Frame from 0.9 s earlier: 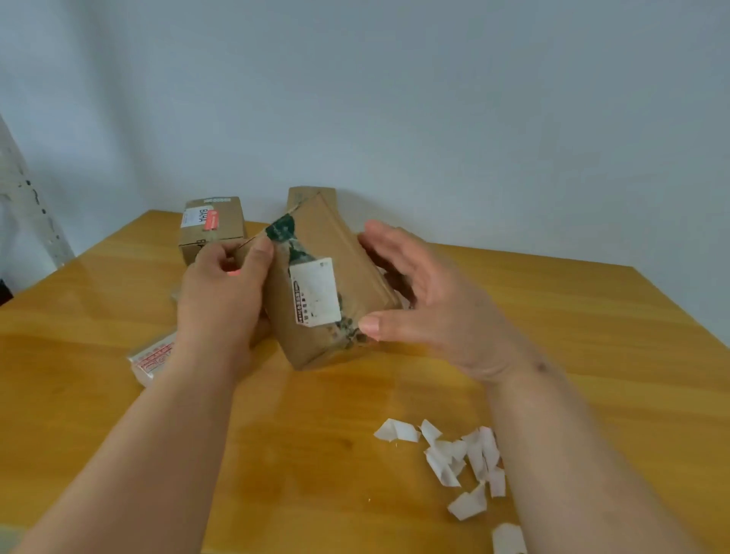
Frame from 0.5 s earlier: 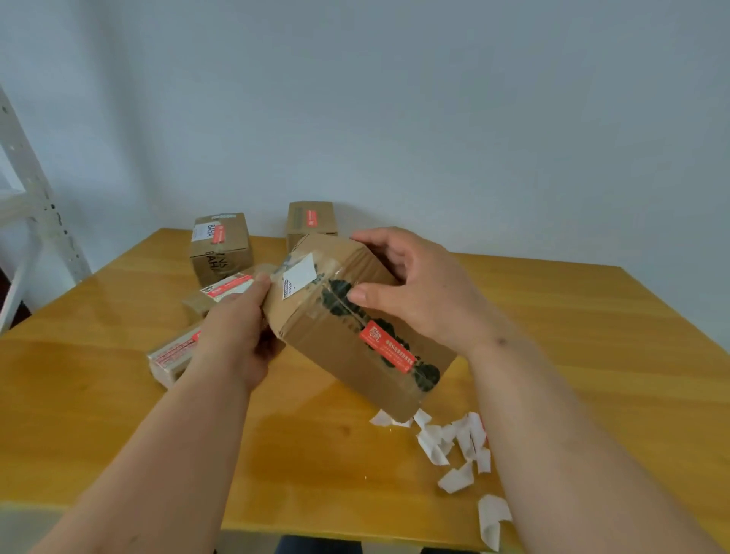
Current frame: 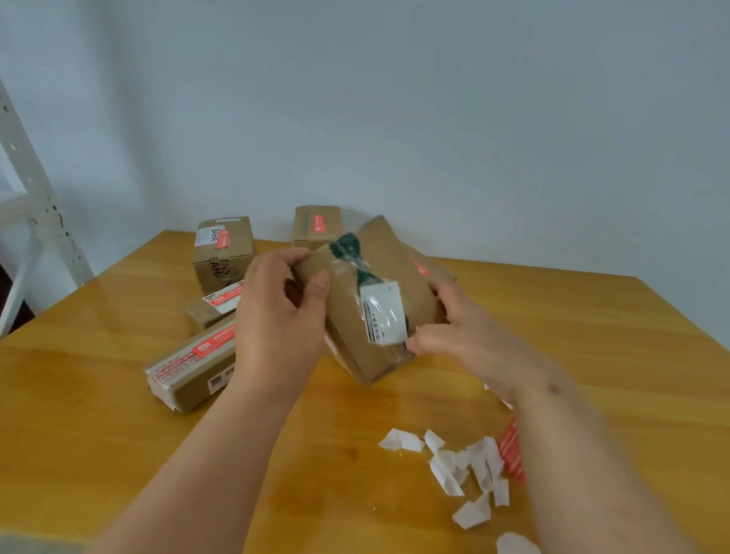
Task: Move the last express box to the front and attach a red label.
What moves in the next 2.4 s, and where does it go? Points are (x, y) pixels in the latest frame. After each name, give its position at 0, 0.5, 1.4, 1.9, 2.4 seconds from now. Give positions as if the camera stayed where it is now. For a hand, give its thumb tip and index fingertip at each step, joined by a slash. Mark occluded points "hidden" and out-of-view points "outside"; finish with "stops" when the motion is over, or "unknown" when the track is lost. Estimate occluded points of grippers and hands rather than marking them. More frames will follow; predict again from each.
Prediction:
large cardboard box with dark green tape: (367, 299) (387, 301) (394, 249) stops
long narrow box with red-printed tape: (196, 366) (196, 366) (241, 349) (335, 296) (355, 302)
left hand: (322, 270)/(311, 252) (362, 323)/(357, 292) (241, 384)/(213, 322) (348, 324)/(303, 295) (366, 329)/(331, 294)
right hand: (400, 345)/(406, 292) (385, 322)/(415, 321) (300, 343)/(313, 316) (347, 341)/(348, 303) (371, 327)/(374, 293)

